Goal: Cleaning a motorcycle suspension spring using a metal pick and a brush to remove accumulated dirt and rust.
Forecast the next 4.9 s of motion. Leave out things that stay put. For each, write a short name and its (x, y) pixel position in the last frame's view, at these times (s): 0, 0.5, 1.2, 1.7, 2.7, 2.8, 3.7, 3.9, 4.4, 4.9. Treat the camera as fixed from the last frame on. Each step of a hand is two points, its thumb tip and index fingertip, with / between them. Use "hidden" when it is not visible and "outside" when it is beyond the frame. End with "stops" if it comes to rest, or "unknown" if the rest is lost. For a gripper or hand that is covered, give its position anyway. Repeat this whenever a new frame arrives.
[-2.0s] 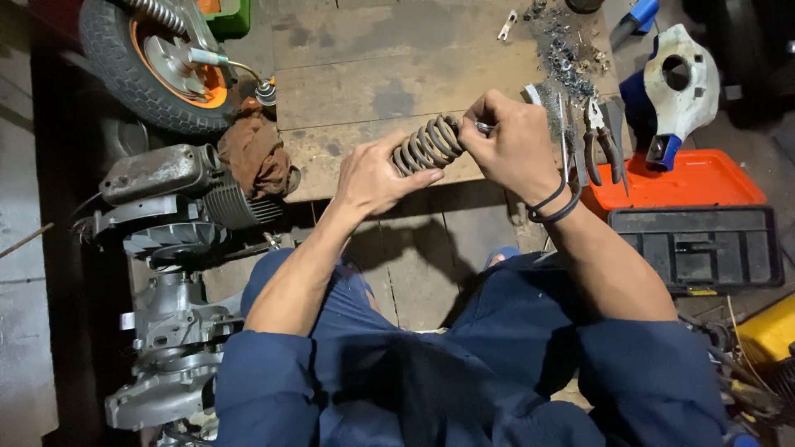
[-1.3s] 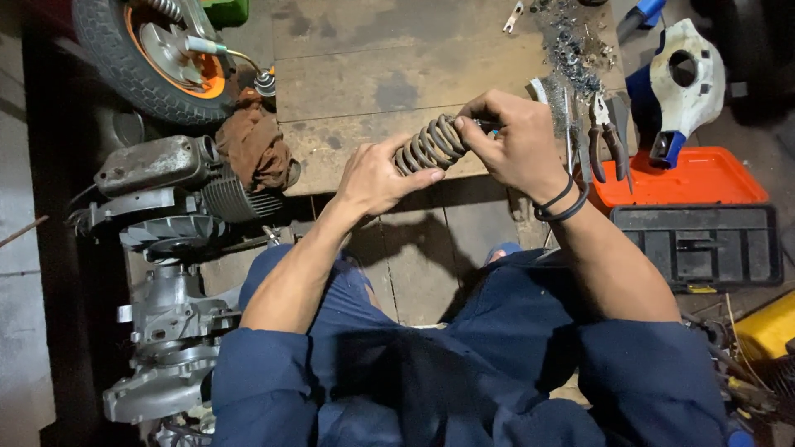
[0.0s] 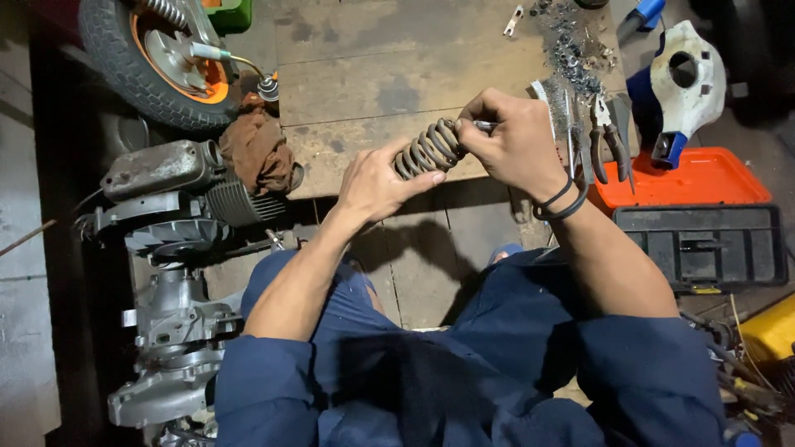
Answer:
left hand: (439, 182)/(420, 159) (440, 182)/(420, 159) (442, 181)/(420, 160) (443, 185)/(418, 167) (450, 186)/(422, 156) (450, 186)/(424, 157) (452, 179)/(434, 163) (452, 183)/(434, 167) (452, 184)/(428, 160) (451, 186)/(425, 169)

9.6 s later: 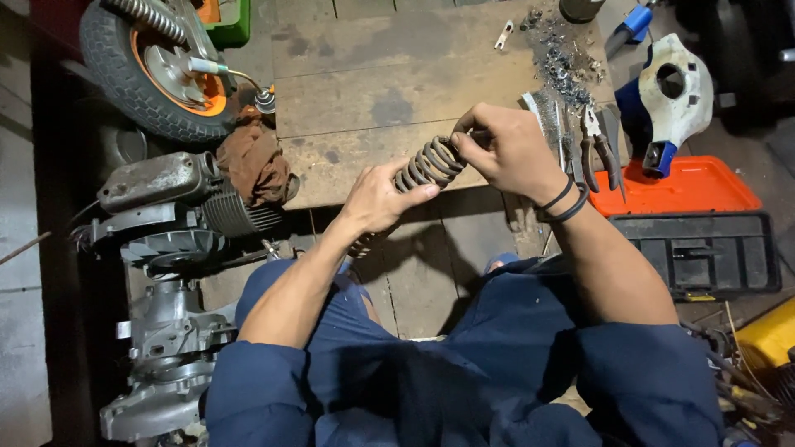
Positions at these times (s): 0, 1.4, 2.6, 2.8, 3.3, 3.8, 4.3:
rusty coil spring: (424, 168) (365, 165) stops
short metal scraper bit: (476, 134) hidden (437, 164) (433, 163) stops
left hand: (439, 194)/(424, 179) (399, 165)/(401, 149) (394, 183)/(401, 152) (394, 184)/(400, 154) (401, 183)/(403, 148) stops
right hand: (454, 137)/(464, 132) (448, 162)/(451, 157) (436, 164)/(436, 161) stops

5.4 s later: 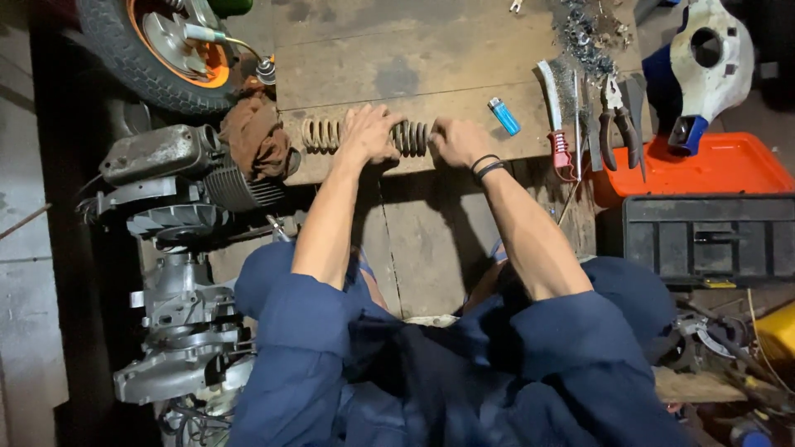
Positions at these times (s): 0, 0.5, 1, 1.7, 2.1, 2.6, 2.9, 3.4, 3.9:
long thin metal pick: (578, 122) (578, 122) (578, 122) (578, 122) (578, 122) (578, 122) (578, 122) (569, 102) (513, 100)
right hand: (435, 136)/(438, 134) (429, 139)/(433, 132) (441, 134)/(445, 132) (583, 123)/(604, 125) (589, 117)/(604, 123) (625, 102)/(624, 100) (603, 110)/(601, 115) (557, 115)/(587, 123) (514, 98)/(520, 101)

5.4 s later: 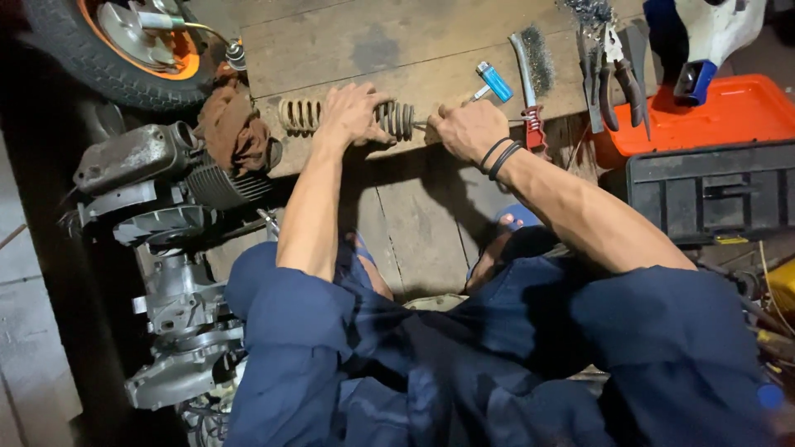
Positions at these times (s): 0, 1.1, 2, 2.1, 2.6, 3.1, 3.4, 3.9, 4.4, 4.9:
rusty coil spring: (347, 118) (347, 120) (348, 121) (348, 120) (346, 117) (347, 120) (348, 120) (348, 123) (347, 137) (338, 164)
long thin metal pick: (425, 125) (422, 127) (421, 126) (421, 125) (424, 118) (423, 128) (424, 123) (425, 132) (524, 89) (522, 82)
left hand: (388, 141)/(392, 95) (390, 143)/(392, 98) (393, 144)/(385, 108) (394, 145)/(385, 108) (396, 145)/(389, 95) (394, 145)/(387, 102) (394, 142)/(386, 98) (373, 113)/(385, 103) (374, 153)/(392, 113) (385, 164)/(382, 152)
right hand: (445, 125)/(442, 118) (440, 129)/(441, 125) (443, 127)/(438, 125) (444, 126)/(440, 125) (447, 118)/(441, 117) (443, 117)/(436, 121) (438, 120)/(439, 118) (451, 123)/(441, 126) (483, 91)/(493, 77) (492, 97)/(498, 72)

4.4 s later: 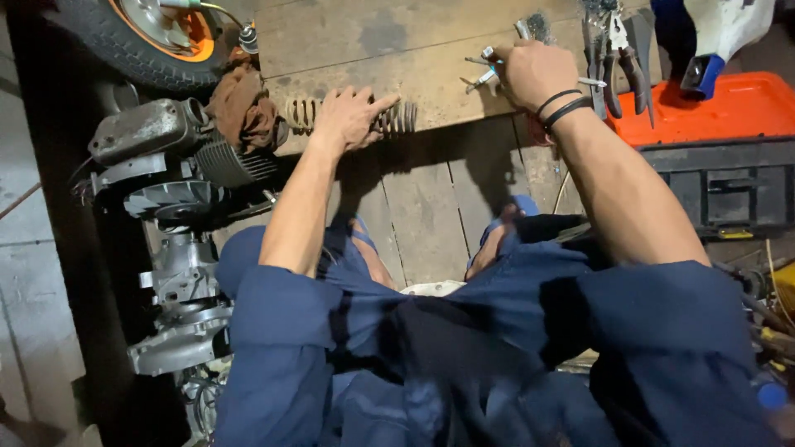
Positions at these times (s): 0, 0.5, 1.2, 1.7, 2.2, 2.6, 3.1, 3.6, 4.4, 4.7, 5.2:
rusty coil spring: (353, 117) (343, 144) (347, 163) (395, 142) (390, 109) (396, 107) (395, 104) (400, 108) (410, 119) (411, 118) (401, 118)
long thin metal pick: (528, 71) (525, 63) (522, 70) (513, 40) (491, 27) (449, 70) (443, 46) (455, 53) (473, 64) (474, 66) (474, 75)
left hand: (379, 134)/(397, 94) (389, 145)/(386, 134) (393, 153)/(394, 139) (429, 164)/(420, 103) (413, 128)/(386, 73) (418, 127)/(388, 73) (414, 125)/(384, 71) (419, 133)/(393, 74) (425, 148)/(404, 82) (423, 146)/(403, 81) (416, 142)/(400, 78)
right hand: (488, 73)/(497, 59) (496, 79)/(502, 53) (489, 68)/(503, 65) (526, 48)/(533, 36) (499, 31)/(497, 26) (459, 73)/(455, 62) (455, 55)/(448, 43) (474, 42)/(456, 10) (453, 87)/(449, 87) (451, 88)/(451, 85) (443, 110)/(440, 109)

